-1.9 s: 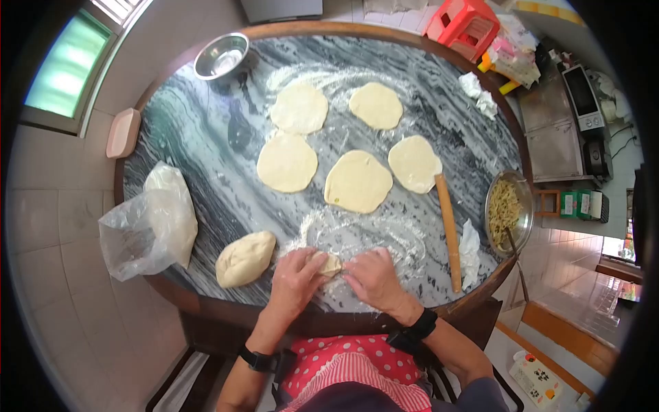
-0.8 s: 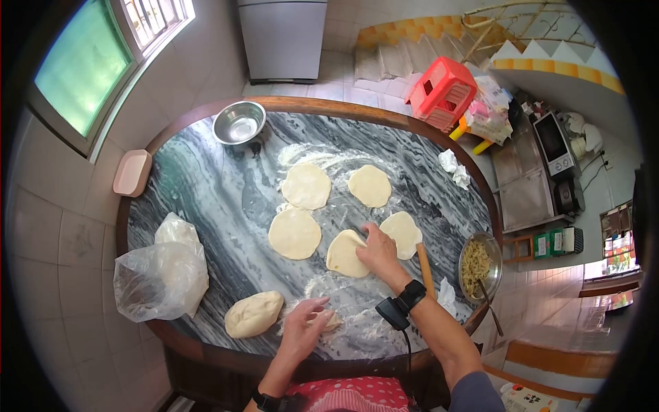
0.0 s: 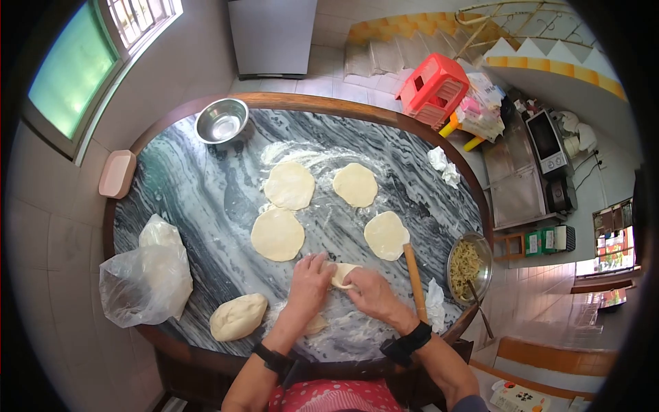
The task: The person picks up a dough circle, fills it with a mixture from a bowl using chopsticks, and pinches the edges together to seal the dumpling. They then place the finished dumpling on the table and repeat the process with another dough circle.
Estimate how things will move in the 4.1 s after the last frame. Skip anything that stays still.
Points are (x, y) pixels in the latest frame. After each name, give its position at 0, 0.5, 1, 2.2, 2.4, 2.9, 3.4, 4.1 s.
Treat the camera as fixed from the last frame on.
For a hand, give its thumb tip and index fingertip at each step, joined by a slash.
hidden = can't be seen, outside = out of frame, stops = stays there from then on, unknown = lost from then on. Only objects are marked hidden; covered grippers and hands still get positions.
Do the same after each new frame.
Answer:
large flat dough circle: (345, 275) (371, 343) (373, 306) (418, 332) (423, 341) (424, 335) (409, 342) (398, 344)
left hand: (324, 280)/(334, 262) (350, 339)/(361, 327) (359, 292)/(362, 288) (370, 340)/(416, 305) (371, 349)/(412, 315) (414, 351)/(407, 312) (387, 353)/(393, 325) (357, 364)/(389, 320)
right hand: (351, 291)/(348, 282) (389, 344)/(389, 337) (394, 293)/(397, 291) (449, 326)/(435, 320) (459, 335)/(448, 328) (428, 338)/(419, 335) (419, 353)/(413, 350) (441, 333)/(428, 313)

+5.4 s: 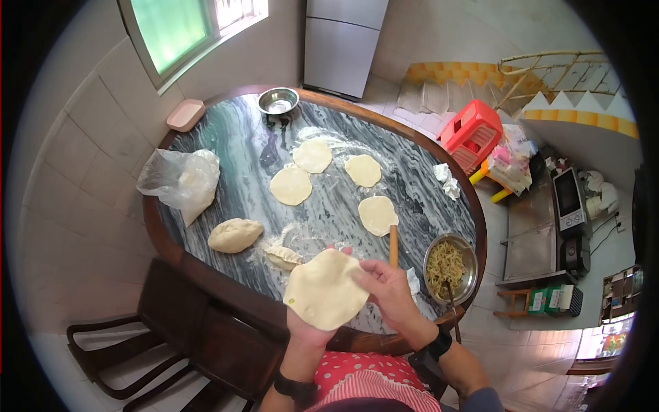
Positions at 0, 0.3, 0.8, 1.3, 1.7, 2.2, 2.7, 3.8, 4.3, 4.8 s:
large flat dough circle: (326, 289) (306, 266) (323, 251) (322, 243) (319, 236) (318, 234) (318, 237) (379, 277) (427, 284) (429, 288)
pair of dark wooden chopsticks: (453, 310) (453, 310) (453, 310) (453, 310) (453, 310) (453, 310) (453, 310) (453, 310) (463, 313) (499, 288)
left hand: (296, 270)/(328, 247) (283, 245)/(311, 225) (299, 232)/(332, 218) (292, 222)/(333, 212) (287, 216)/(329, 206) (287, 213)/(328, 202) (289, 210)/(324, 197) (357, 251)/(390, 250) (414, 258)/(434, 259) (405, 270)/(435, 262)
right hand: (359, 274)/(353, 266) (344, 280)/(352, 263) (309, 295)/(311, 278) (303, 273)/(306, 262) (299, 268)/(303, 258) (301, 264)/(303, 250) (355, 262)/(367, 250) (418, 328)/(418, 326) (463, 307)/(469, 301) (505, 282)/(498, 281)

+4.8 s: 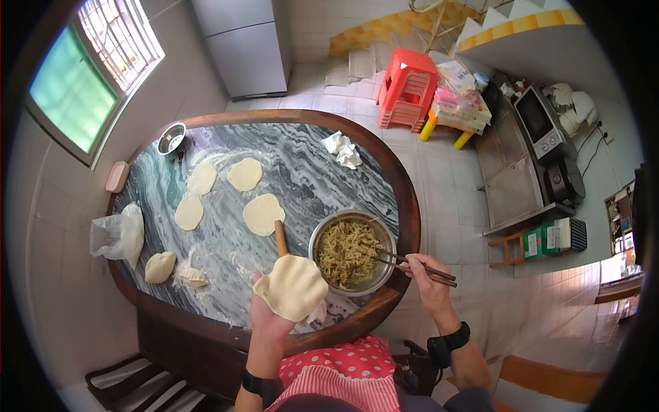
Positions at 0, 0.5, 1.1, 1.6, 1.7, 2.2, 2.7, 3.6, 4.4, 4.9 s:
large flat dough circle: (291, 287) (301, 288) (303, 282) (323, 266) (330, 264) (341, 262) (338, 265) (325, 266) (297, 266) (304, 270)
pair of dark wooden chopsticks: (412, 267) (406, 261) (409, 259) (432, 254) (439, 252) (407, 282) (403, 289) (403, 286) (416, 264) (413, 260)
left hand: (255, 273)/(290, 258) (265, 275)/(298, 257) (264, 269)/(297, 252) (297, 250)/(319, 240) (304, 247)/(329, 236) (314, 242)/(343, 231) (312, 243)/(342, 231) (306, 247)/(329, 232) (273, 252)/(293, 237) (279, 255)/(302, 242)
right hand: (413, 260)/(407, 259) (404, 250)/(396, 254) (421, 243)/(407, 253) (454, 239)/(436, 248) (465, 238)/(444, 247) (415, 271)/(403, 274) (401, 285)/(400, 285) (409, 283)/(409, 283) (420, 253)/(412, 252) (413, 247)/(406, 250)

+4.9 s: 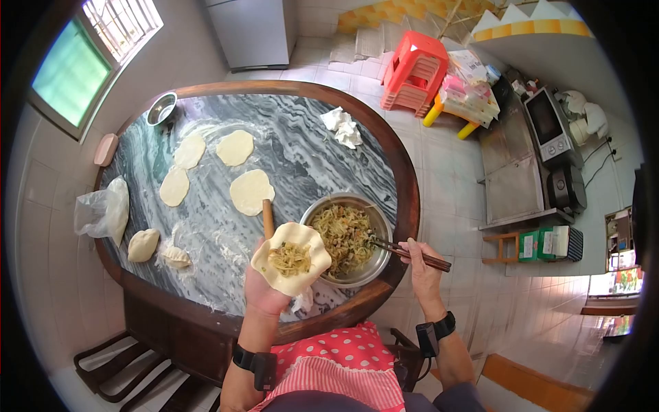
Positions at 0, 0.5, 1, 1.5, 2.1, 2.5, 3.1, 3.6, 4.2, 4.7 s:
large flat dough circle: (290, 259) (299, 262) (316, 255) (338, 251) (328, 250) (325, 250) (322, 249) (286, 245) (278, 250) (285, 250)
pair of dark wooden chopsticks: (410, 254) (410, 248) (435, 254) (415, 275) (403, 287) (398, 298) (393, 295) (425, 278) (401, 274) (418, 261)
left hand: (264, 241)/(290, 228) (273, 244)/(299, 234) (292, 233)/(323, 227) (316, 224)/(347, 218) (302, 221)/(338, 213) (298, 218)/(337, 209) (297, 220)/(329, 205) (261, 223)/(284, 205) (251, 230)/(276, 211) (257, 229)/(284, 211)
right hand: (412, 242)/(403, 243) (424, 234)/(408, 241) (461, 242)/(440, 247) (428, 271)/(418, 272) (409, 300)/(410, 288) (396, 318)/(404, 302) (399, 305)/(401, 296) (438, 269)/(427, 270) (393, 265)/(392, 264) (436, 243)/(420, 253)

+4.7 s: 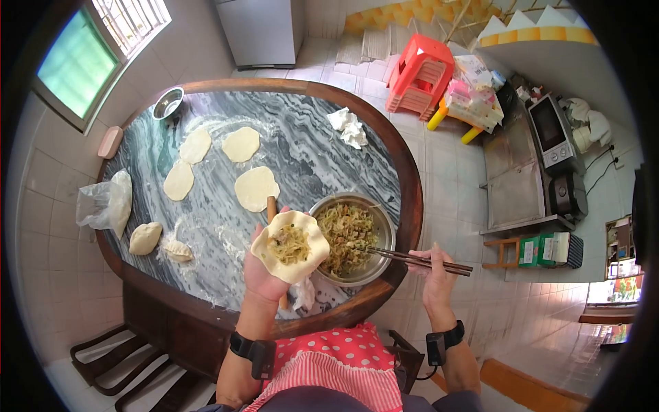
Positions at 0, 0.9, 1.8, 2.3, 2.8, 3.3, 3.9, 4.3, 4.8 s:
large flat dough circle: (289, 246) (321, 242) (262, 247) (279, 247) (281, 248) (287, 244) (293, 239) (308, 236) (326, 245)
pair of dark wooden chopsticks: (420, 262) (404, 280) (399, 250) (402, 248) (412, 253) (423, 258) (427, 259) (451, 261) (399, 291)
left hand: (263, 225)/(290, 207) (294, 214)/(326, 201) (232, 229)/(257, 208) (251, 226)/(277, 206) (253, 227)/(278, 207) (258, 223)/(284, 205) (266, 216)/(289, 201) (282, 213)/(309, 197) (303, 218)/(330, 204)
right hand: (439, 244)/(423, 253) (418, 268)/(405, 272) (403, 235)/(389, 239) (414, 230)/(399, 241) (428, 237)/(412, 246) (444, 243)/(426, 250) (448, 245)/(430, 252) (487, 248)/(460, 255) (401, 279)/(392, 276)

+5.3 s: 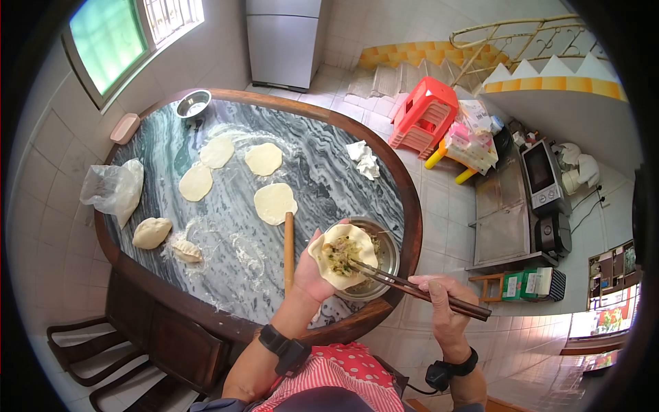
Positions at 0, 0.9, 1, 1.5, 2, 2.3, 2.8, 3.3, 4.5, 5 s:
large flat dough circle: (343, 256) (337, 251) (336, 249) (333, 249) (329, 248) (327, 248) (331, 250) (334, 251) (333, 246) (329, 245)
pair of dark wooden chopsticks: (418, 290) (412, 282) (413, 285) (400, 271) (408, 280) (410, 280) (406, 278) (397, 271) (392, 286) (403, 274)
right hand: (431, 281)/(423, 289) (429, 275)/(419, 278) (428, 278)/(418, 281) (416, 261)/(404, 265) (425, 272)/(414, 276) (426, 272)/(414, 275) (422, 271)/(409, 273) (416, 267)/(404, 267) (395, 283)/(394, 279) (413, 272)/(410, 268)

